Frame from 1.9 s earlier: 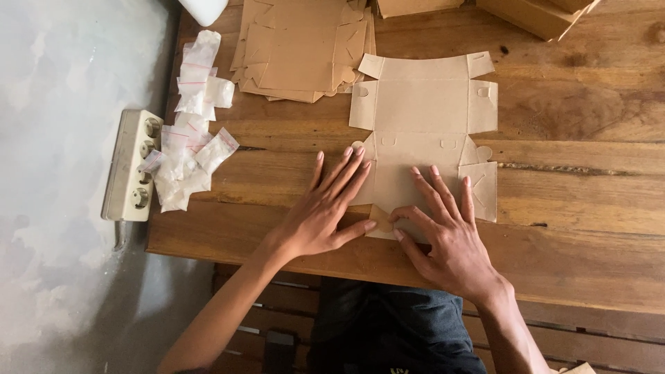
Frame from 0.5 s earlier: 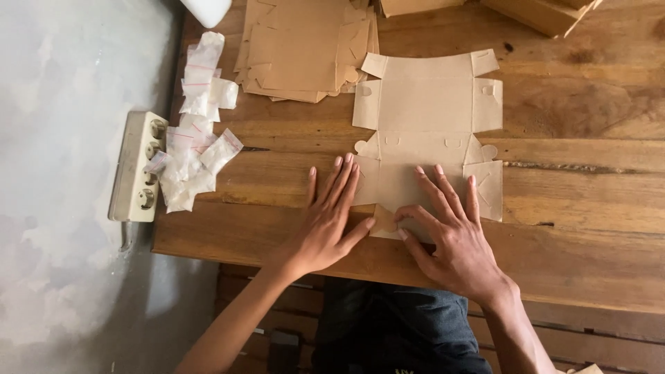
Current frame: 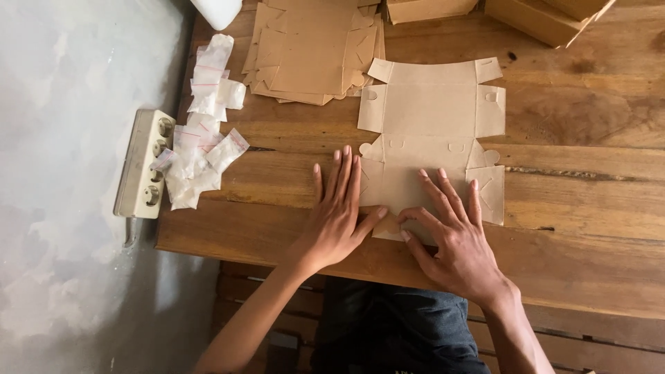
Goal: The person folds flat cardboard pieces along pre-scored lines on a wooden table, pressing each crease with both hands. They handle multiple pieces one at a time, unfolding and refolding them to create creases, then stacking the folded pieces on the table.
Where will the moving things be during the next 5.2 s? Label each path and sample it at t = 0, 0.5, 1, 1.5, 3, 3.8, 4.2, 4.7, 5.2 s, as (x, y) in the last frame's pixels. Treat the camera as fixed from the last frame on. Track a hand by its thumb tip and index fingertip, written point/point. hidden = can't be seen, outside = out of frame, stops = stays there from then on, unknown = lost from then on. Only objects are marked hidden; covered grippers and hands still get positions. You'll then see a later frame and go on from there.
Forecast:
left hand: (384, 211)/(356, 158) (379, 230)/(355, 169) (391, 206)/(364, 149) (368, 221)/(378, 216) (435, 214)/(408, 188) (460, 239)/(455, 186) (462, 234)/(455, 186) (458, 245)/(456, 185) (448, 249)/(456, 190)
right hand: (404, 233)/(401, 222) (405, 233)/(402, 221) (404, 233)/(401, 220) (479, 233)/(449, 221) (469, 207)/(476, 200) (465, 208)/(465, 193) (469, 196)/(495, 188) (472, 163)/(520, 122) (465, 206)/(516, 167)

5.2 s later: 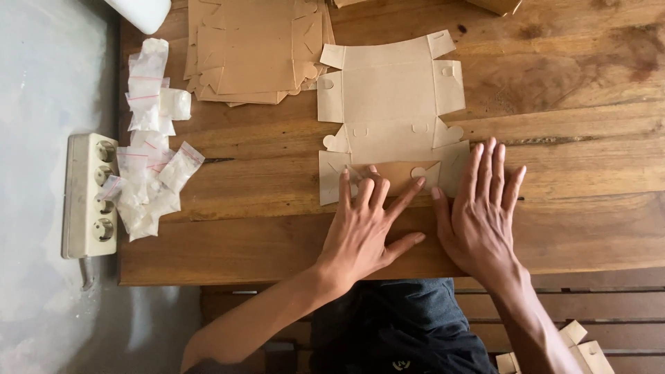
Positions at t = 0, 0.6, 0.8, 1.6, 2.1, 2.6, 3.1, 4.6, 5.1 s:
left hand: (424, 236)/(424, 177) (425, 235)/(423, 176) (426, 235)/(424, 178) (426, 235)/(426, 177) (427, 235)/(424, 177) (426, 237)/(426, 180) (425, 237)/(424, 181) (346, 198)/(350, 162) (352, 182)/(348, 157)
right hand: (434, 192)/(478, 145) (432, 147)/(468, 98) (432, 158)/(469, 110) (434, 181)/(473, 130) (432, 157)/(480, 113) (432, 175)/(482, 122) (428, 155)/(477, 103) (376, 184)/(375, 153) (368, 186)/(375, 131)

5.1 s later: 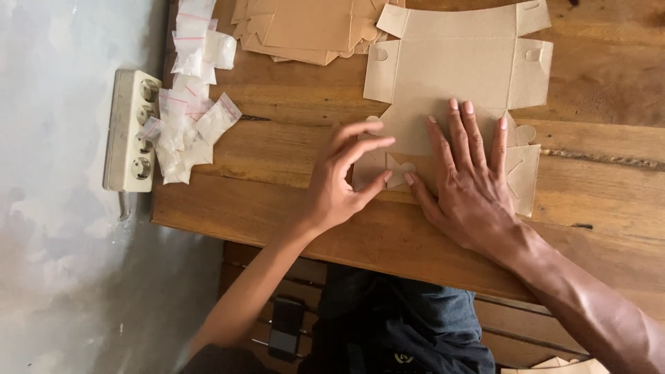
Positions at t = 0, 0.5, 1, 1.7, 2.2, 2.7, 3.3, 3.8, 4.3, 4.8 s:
left hand: (391, 171)/(391, 142) (392, 175)/(380, 124) (392, 173)/(373, 122) (400, 178)/(377, 120) (400, 163)/(371, 99) (388, 193)/(360, 127) (396, 167)/(362, 101) (385, 189)/(343, 127) (400, 164)/(356, 100) outside

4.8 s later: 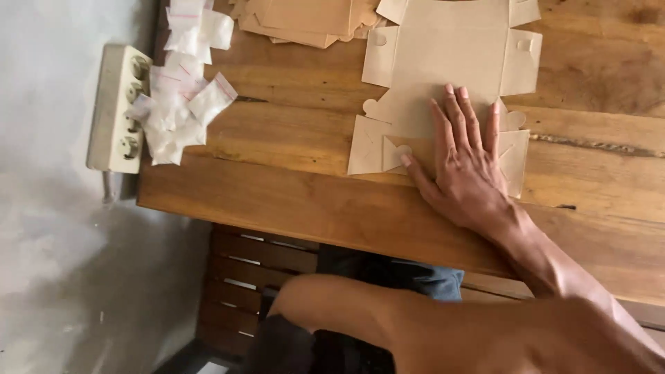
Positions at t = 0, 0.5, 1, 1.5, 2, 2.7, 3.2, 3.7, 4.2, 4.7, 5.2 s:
flat die-cut cardboard box blank: (445, 100) (448, 99) (451, 90) (448, 91) (441, 106) (444, 98) (444, 99) (446, 101) (451, 107) (445, 113) (444, 136)
left hand: (553, 341)/(581, 308) (536, 98)/(549, 77) (488, 49)/(506, 23) unknown
right hand: (404, 157)/(432, 98) (406, 156)/(434, 96) (409, 155)/(438, 92) (408, 156)/(436, 92) (404, 160)/(428, 103) (402, 160)/(430, 97) (403, 158)/(431, 98) (405, 160)/(431, 99) (495, 186)/(521, 135) (491, 180)/(507, 147) (568, 225)/(549, 224)

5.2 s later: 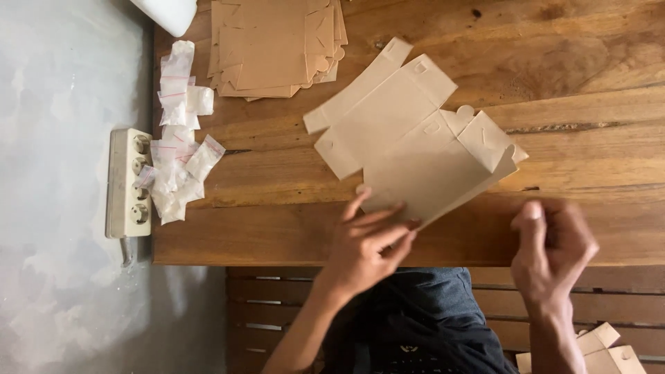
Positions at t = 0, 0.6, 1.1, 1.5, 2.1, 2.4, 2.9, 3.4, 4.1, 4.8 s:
flat die-cut cardboard box blank: (407, 148) (421, 180) (430, 164) (434, 167) (396, 166) (390, 165) (393, 163) stops
left hand: (414, 231)/(417, 230) (483, 269)/(484, 236) (436, 219)/(432, 156) (436, 219)/(432, 155) (415, 223)/(421, 183) (390, 181)/(383, 131) (384, 175)/(401, 144) (401, 183)/(401, 145) (422, 199)/(413, 147) (424, 200)/(426, 125)
right hand: (535, 203)/(520, 206) (523, 200)/(509, 180) (533, 169)/(532, 155) (533, 161)/(525, 146) (410, 169)/(404, 149) (391, 188)/(388, 158) (391, 202)/(386, 163) (443, 183)/(442, 153) (435, 186)/(465, 131) (437, 149)/(470, 97)

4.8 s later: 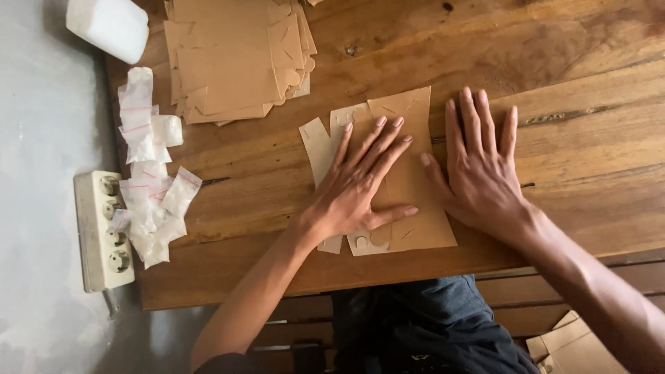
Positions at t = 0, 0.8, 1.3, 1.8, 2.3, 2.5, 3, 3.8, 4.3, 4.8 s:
right hand: (424, 160)/(451, 101) (423, 185)/(446, 123) (425, 159)/(451, 96) (415, 143)/(445, 78) (433, 214)/(460, 155) (428, 196)/(457, 136) (418, 122)/(452, 61) (419, 169)/(446, 105) (418, 162)/(443, 98) (439, 219)/(458, 163)

